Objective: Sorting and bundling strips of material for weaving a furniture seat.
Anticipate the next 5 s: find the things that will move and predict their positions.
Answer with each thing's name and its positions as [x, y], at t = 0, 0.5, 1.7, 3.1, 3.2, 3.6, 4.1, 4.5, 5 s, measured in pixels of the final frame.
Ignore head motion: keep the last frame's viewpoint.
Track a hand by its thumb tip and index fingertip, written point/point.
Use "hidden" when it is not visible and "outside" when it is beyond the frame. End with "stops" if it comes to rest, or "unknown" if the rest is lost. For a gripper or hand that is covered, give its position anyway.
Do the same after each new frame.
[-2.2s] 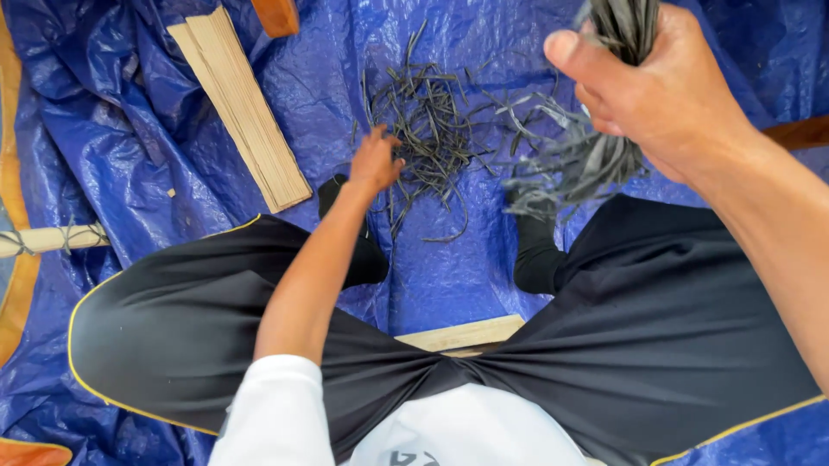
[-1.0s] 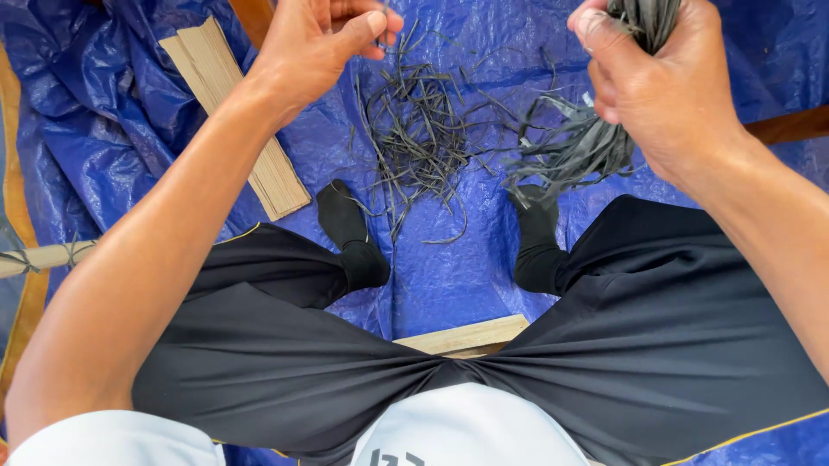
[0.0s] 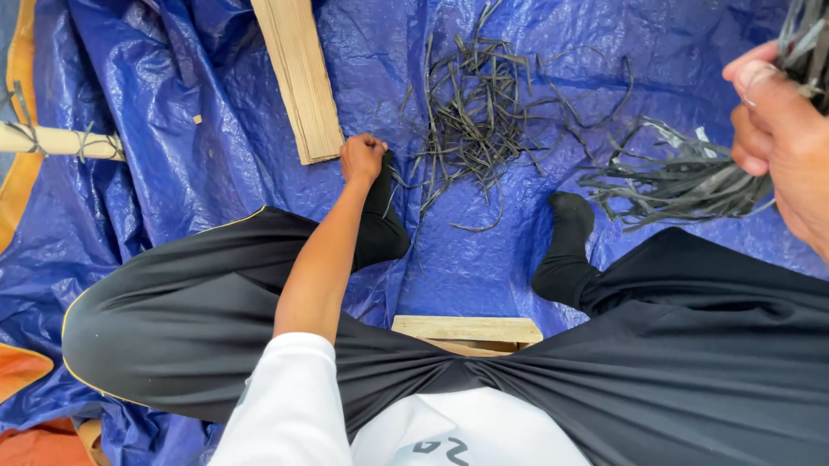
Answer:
bundle of dark grey strips: [758, 149] [703, 187] [754, 184] [811, 159] [813, 158] [771, 137] [702, 142] [714, 162] [757, 176]
thin dark strip scrap: [378, 142] [190, 62] [197, 111] stops
long grey weaving strip: hidden hidden [422, 156] [427, 168] [430, 161] [450, 55] [638, 137] [640, 173] hidden
left hand: [383, 147]/[377, 146] [207, 78]/[206, 79] [422, 82]/[422, 64] [434, 206]/[432, 202] [434, 189]/[433, 190] [453, 112]/[483, 98] [613, 177]/[637, 169] [588, 228]/[616, 213] [504, 213]/[524, 208]
right hand: [747, 69]/[737, 83] [738, 79]/[727, 91] [823, 85]/[810, 94] [804, 87]/[789, 110] [800, 90]/[786, 105] [739, 98]/[732, 117] [653, 95]/[635, 109] [671, 110]/[669, 128] [826, 78]/[804, 117]

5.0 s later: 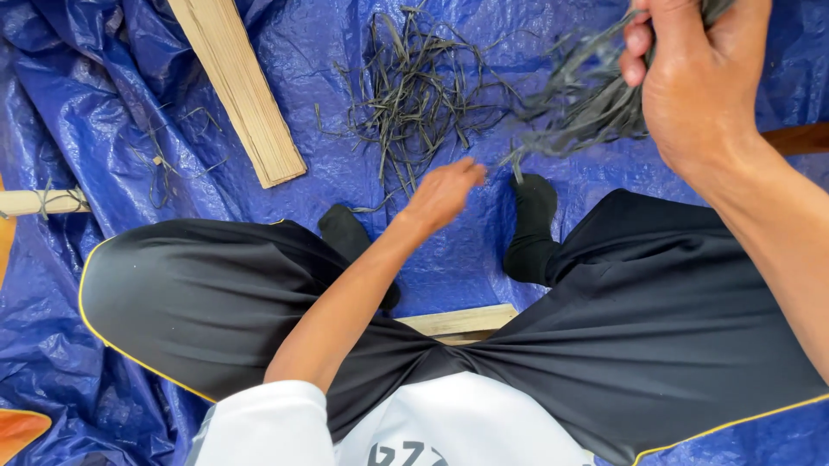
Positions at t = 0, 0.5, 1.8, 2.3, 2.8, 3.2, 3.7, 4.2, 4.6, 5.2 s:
bundle of dark grey strips: [628, 84] [632, 75] [706, 81] [697, 72] [631, 89] [530, 126] [494, 145] [490, 118] [501, 105] [502, 109]
curled grey strip scrap: hidden hidden [429, 76] [435, 73] [395, 58] [254, 111] [120, 177] [126, 163] stops
grey weaving strip: hidden hidden hidden hidden hidden hidden hidden hidden [366, 141] [335, 82]
left hand: [460, 186]/[478, 177] [392, 160]/[389, 150] [422, 118]/[409, 105] [415, 99]/[411, 98] [385, 78]/[391, 84] [290, 111]/[300, 116] [159, 166]/[163, 164] [373, 173]/[371, 164] [369, 152]/[365, 139] [341, 98]/[346, 95]
right hand: outside/[649, 23] [641, 10]/[629, 67] [704, 22]/[697, 65] [685, 24]/[682, 59] [613, 27]/[621, 47] [499, 96]/[509, 110] [462, 114]/[476, 132] [464, 86]/[475, 103] [476, 82]/[488, 93] [470, 73]/[483, 91]

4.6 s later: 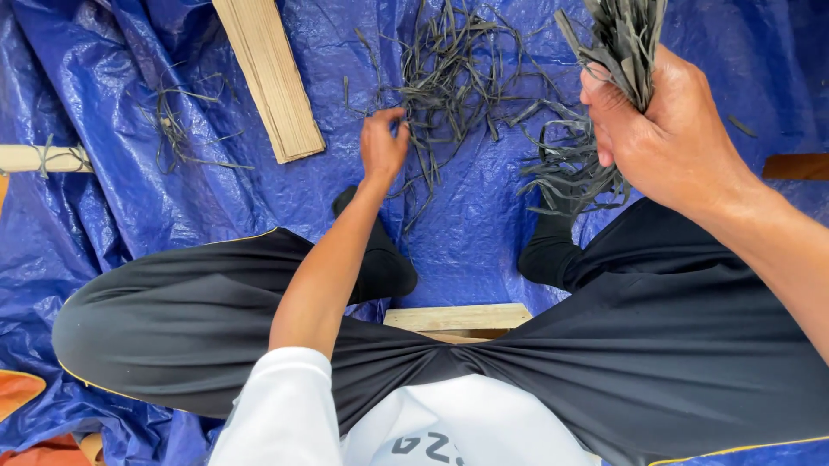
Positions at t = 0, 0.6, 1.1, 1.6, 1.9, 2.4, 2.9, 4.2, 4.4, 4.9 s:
bundle of dark grey strips: [606, 110] [611, 117] [570, 96] [584, 128] [585, 120] [564, 133] [587, 114] [569, 101] [632, 92] [636, 111]
grey weaving strip: [403, 114] [392, 51] [493, 114] [430, 61] [452, 66] [461, 72] [456, 77] [525, 154] [541, 117] hidden
left hand: [405, 126]/[402, 112] [397, 71]/[400, 66] [487, 117]/[490, 112] [408, 66]/[419, 63] [429, 85]/[437, 83] [472, 86]/[471, 81] [453, 83]/[456, 80] [509, 127]/[507, 130] [501, 130]/[509, 135] [445, 213]/[441, 196]
right hand: [583, 82]/[591, 94] [585, 72]/[591, 92] [543, 126]/[564, 91] [550, 132]/[538, 136] [548, 109]/[532, 138] [522, 133]/[510, 151] [549, 93]/[536, 120] [533, 99]/[535, 111] [603, 64]/[597, 74] [615, 91]/[613, 107]

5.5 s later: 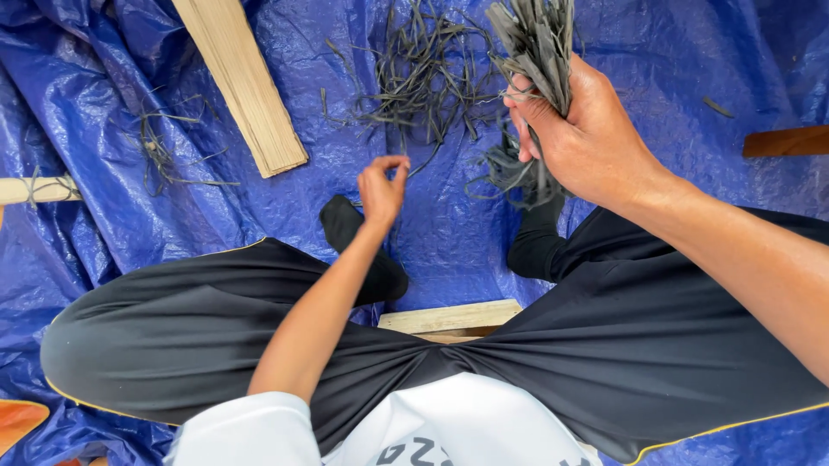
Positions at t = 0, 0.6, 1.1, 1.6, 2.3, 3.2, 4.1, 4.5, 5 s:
bundle of dark grey strips: [538, 97] [467, 120] [496, 112] [485, 111] [504, 77] [550, 68] [504, 79] [544, 85] [557, 97]
grey weaving strip: [403, 145] [418, 151] [375, 52] [370, 86] [396, 99] [413, 120] [460, 98] hidden hidden
grey weaving strip: hidden hidden hidden hidden hidden hidden hidden [414, 171] [384, 112]
left hand: [407, 165]/[403, 160] [405, 175]/[406, 160] [346, 84]/[314, 67] [421, 106]/[425, 100] [435, 126]/[445, 128] [407, 116]/[428, 112] [448, 110]/[477, 97] [404, 203]/[399, 193] [374, 118]/[370, 109]
right hand: [513, 96]/[516, 94] [451, 153]/[448, 126] [464, 131]/[460, 133] [451, 139]/[446, 136] [479, 91]/[476, 84] [519, 40]/[515, 76] [492, 100]/[484, 65] [513, 69]/[512, 73] [516, 72]/[533, 61]

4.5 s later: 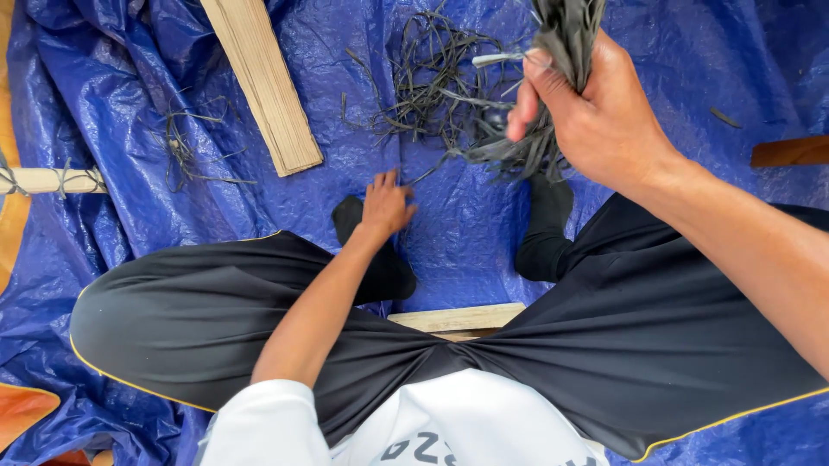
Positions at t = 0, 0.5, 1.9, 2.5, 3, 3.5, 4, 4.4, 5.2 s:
bundle of dark grey strips: [557, 78] [569, 90] [628, 76] [784, 85] [789, 88] [663, 83] [629, 83] [645, 64] [680, 69]
grey weaving strip: [425, 173] [397, 113] hidden hidden hidden hidden hidden hidden hidden
dark grey weaving strip: hidden hidden hidden [528, 104] [526, 75] [613, 69] [598, 49] [614, 94] hidden
left hand: [414, 205]/[410, 194] [388, 118]/[383, 110] [597, 50]/[552, 2] [521, 158]/[529, 134] [511, 76]/[512, 78] [583, 122]/[586, 109] [567, 51]/[576, 32] [595, 119]/[599, 89] [420, 115]/[422, 107]
right hand: [526, 62]/[525, 67] [529, 65]/[546, 55] [598, 39]/[573, 63] [790, 28]/[752, 75] [753, 76]/[757, 99] [655, 105]/[667, 79] [625, 121]/[642, 97] [620, 100]/[616, 64] [655, 42]/[629, 53]

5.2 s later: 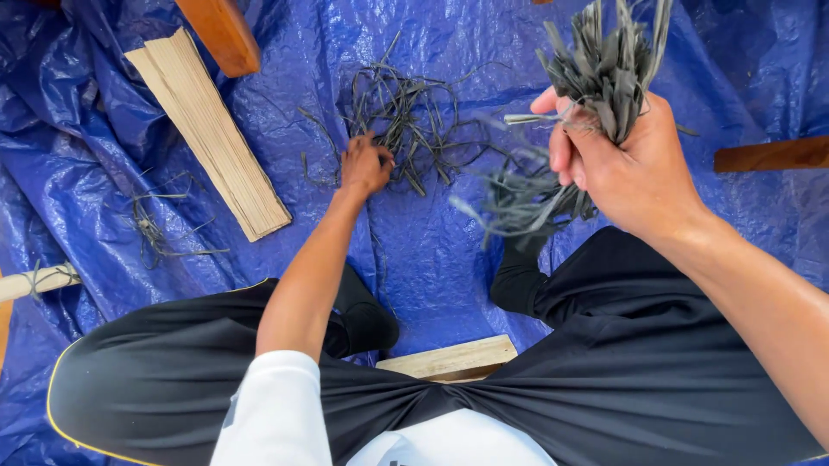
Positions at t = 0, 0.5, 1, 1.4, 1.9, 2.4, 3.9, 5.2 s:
bundle of dark grey strips: [589, 129] [545, 106] [494, 116] [533, 102] [533, 104] [540, 86] [466, 132] [476, 127]
long split grey strip: [378, 145] [364, 88] [364, 98] [353, 100] [288, 99] [68, 76] [363, 141] [432, 209]
left hand: [387, 164]/[387, 157] [360, 104]/[343, 84] [356, 125]/[381, 130] [341, 128]/[358, 137] [261, 120]/[268, 118] [99, 97]/[151, 106] [390, 152]/[406, 174] [420, 195]/[422, 210]
right hand: [560, 107]/[541, 117] [526, 51]/[512, 85] [427, 111]/[457, 118] [479, 49]/[493, 74] [485, 37]/[490, 85] [513, 7]/[514, 66] [416, 103]/[402, 110] [423, 86]/[434, 116]

